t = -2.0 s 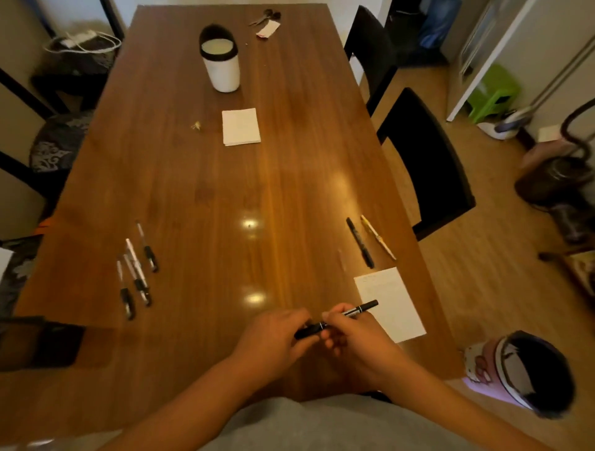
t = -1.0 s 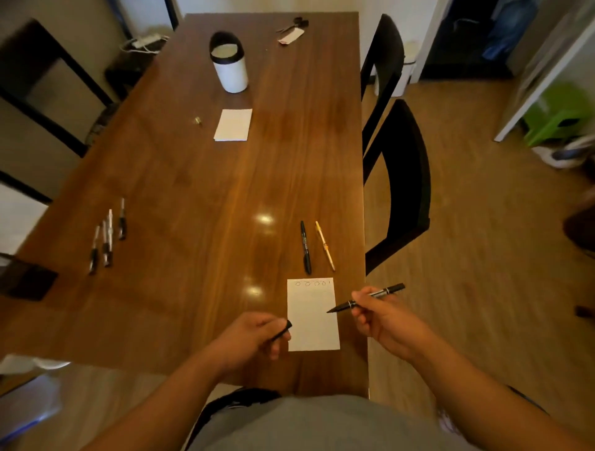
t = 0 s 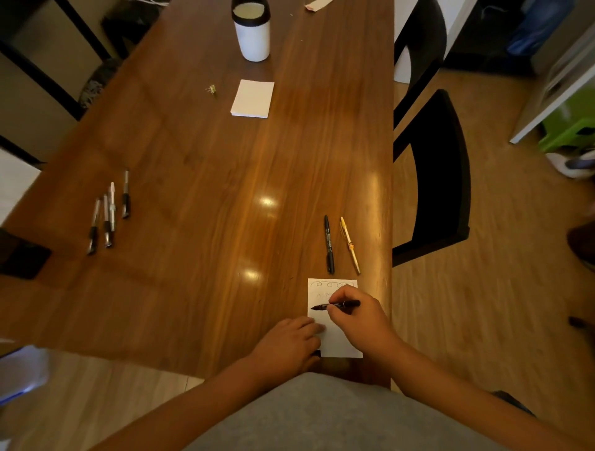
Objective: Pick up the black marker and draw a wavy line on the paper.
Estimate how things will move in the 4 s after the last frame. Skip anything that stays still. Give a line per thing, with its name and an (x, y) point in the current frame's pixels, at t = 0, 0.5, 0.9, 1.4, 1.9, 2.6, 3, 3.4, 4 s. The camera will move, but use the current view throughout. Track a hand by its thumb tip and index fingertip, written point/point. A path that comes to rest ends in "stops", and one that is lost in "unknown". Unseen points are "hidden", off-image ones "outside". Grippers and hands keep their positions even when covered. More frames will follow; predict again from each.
black marker: (336, 305) (338, 301) (345, 306) (348, 301) (357, 307) (369, 307) (367, 310) (374, 305) (376, 311)
left hand: (320, 353)/(321, 335) (323, 352)/(322, 333) (326, 348)/(323, 330) (327, 349)/(322, 332) (331, 349)/(326, 331) (334, 348)/(330, 330) (336, 347)/(331, 330) (338, 346)/(335, 329) (342, 344)/(338, 327)
right hand: (327, 306)/(329, 303) (330, 301)/(331, 300) (337, 307)/(338, 304) (340, 302)/(341, 298) (349, 307)/(349, 305) (360, 306)/(361, 305) (357, 309)/(358, 309) (365, 303)/(365, 303) (367, 308)/(367, 310)

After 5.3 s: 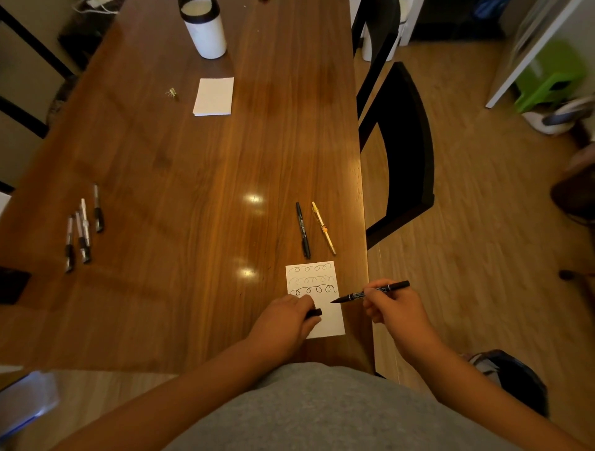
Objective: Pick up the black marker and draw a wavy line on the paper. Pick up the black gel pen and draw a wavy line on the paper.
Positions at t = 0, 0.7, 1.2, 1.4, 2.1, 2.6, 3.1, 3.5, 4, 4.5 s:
black marker: (371, 292) (345, 287) (301, 254) (281, 229) (283, 226) (287, 223) (295, 228) stops
left hand: (320, 314)/(312, 306) (325, 302)/(321, 296) (279, 272)/(284, 283) (264, 253)/(266, 258) (237, 269)/(226, 242) (234, 269)/(225, 241) (167, 335)/(167, 336) (88, 348)/(86, 350) (73, 307)/(71, 276) (72, 307)/(69, 272)
right hand: (368, 289)/(362, 291) (344, 278)/(337, 284) (293, 250)/(289, 262) (266, 234)/(268, 248) (272, 229)/(286, 238) (277, 228)/(294, 237) (257, 310)/(267, 314) (187, 320)/(198, 325) (105, 267)/(113, 274) (89, 202)/(99, 204)

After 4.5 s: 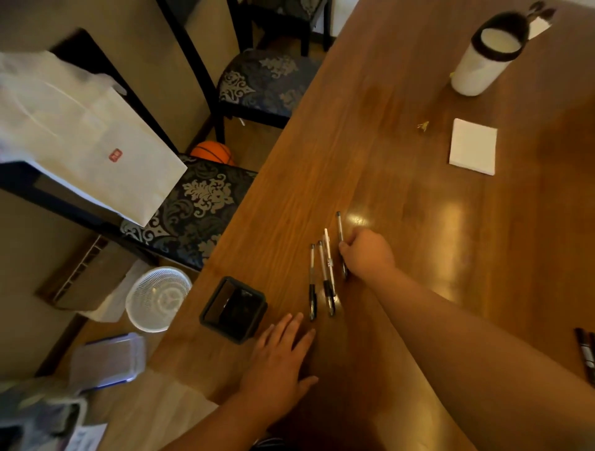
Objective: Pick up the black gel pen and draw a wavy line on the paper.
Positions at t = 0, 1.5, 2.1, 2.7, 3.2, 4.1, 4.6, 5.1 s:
black gel pen: (342, 244) outside outside outside outside outside outside outside
left hand: (318, 372)/(314, 323) outside outside outside outside outside outside outside
right hand: (342, 242)/(348, 245) outside outside outside outside outside outside outside

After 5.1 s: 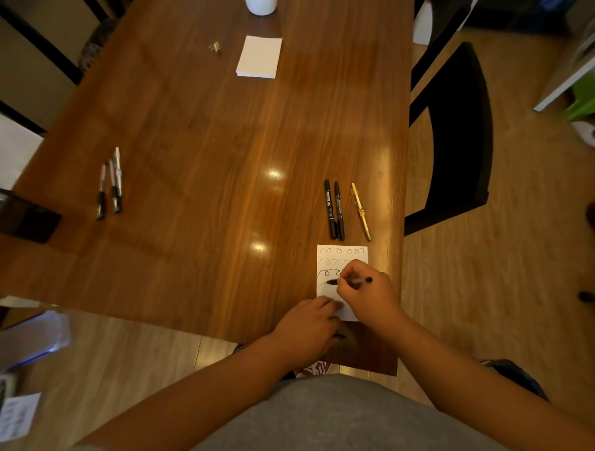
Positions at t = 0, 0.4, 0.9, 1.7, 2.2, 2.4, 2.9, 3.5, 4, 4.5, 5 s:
black gel pen: (350, 281) (356, 287) (357, 281) (364, 286) (376, 286) (378, 291) (381, 285) (386, 293) (393, 290) (407, 294) (425, 299)
left hand: (342, 335)/(340, 320) (344, 333)/(339, 320) (347, 337)/(342, 322) (354, 333)/(346, 325) (357, 332)/(348, 323) (358, 332)/(349, 326) (361, 334)/(357, 325) (365, 335)/(361, 325) (365, 333)/(361, 322) (366, 332)/(360, 321) (360, 312)/(359, 307)
right hand: (339, 280)/(341, 281) (344, 286)/(347, 288) (346, 280)/(347, 280) (350, 284)/(353, 286) (364, 282)/(367, 285) (366, 287)/(368, 290) (369, 282)/(371, 284) (373, 289)/(376, 293) (380, 284)/(382, 288) (393, 287)/(393, 292) (418, 291)/(410, 301)

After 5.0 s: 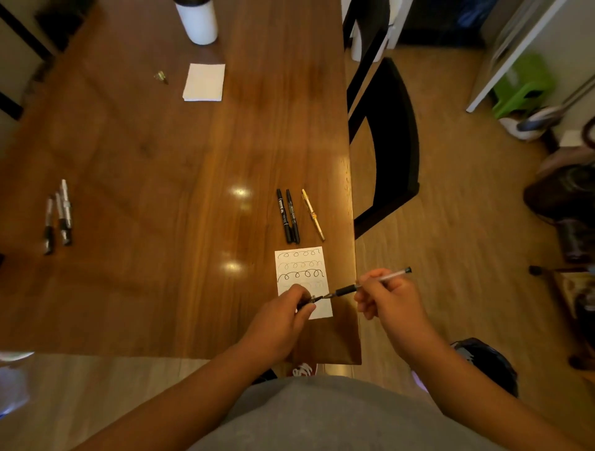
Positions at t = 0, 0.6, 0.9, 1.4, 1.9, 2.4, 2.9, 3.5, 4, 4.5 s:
black gel pen: (368, 283) (349, 283) (333, 275) (280, 237) (269, 219) stops
left hand: (315, 305)/(314, 301) (317, 301)/(315, 300) (299, 289)/(297, 299) (244, 275)/(244, 264) (198, 284)/(194, 250) (193, 284)/(193, 256) (161, 309)/(161, 304) (38, 316)/(46, 311) (42, 288)/(45, 261) (40, 289)/(45, 264)
right hand: (362, 277)/(356, 287) (345, 276)/(337, 286) (328, 268)/(317, 275) (274, 237)/(273, 244) (262, 220)/(268, 223) (264, 218)/(270, 222) (217, 296)/(223, 299) (115, 297)/(125, 300) (51, 239)/(61, 238) (52, 230)/(64, 231)

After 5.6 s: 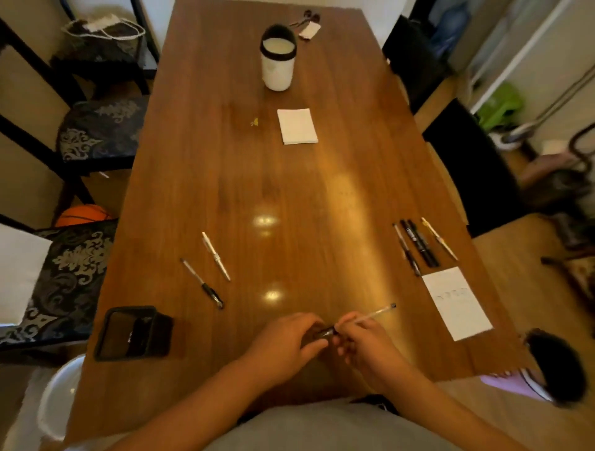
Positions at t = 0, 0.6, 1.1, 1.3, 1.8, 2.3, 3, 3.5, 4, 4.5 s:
black gel pen: (358, 320) (466, 299) (529, 273) (534, 271) (488, 307) (480, 316) (487, 315) (486, 309) (495, 311) (493, 308)
left hand: (328, 340)/(326, 327) (458, 311)/(445, 306) (483, 323)/(487, 331) (430, 327)/(435, 336) (480, 353)/(469, 336) (476, 358)/(467, 344) (481, 355)/(470, 340) (484, 355)/(475, 341) (487, 351)/(479, 338) (488, 350)/(480, 337)
right hand: (335, 326)/(334, 328) (455, 296)/(455, 303) (520, 274)/(516, 278) (522, 273)/(524, 277) (482, 309)/(487, 310) (478, 320)/(481, 320) (485, 317)/(487, 317) (483, 311)/(485, 311) (490, 314)/(496, 314) (489, 311)/(494, 310)

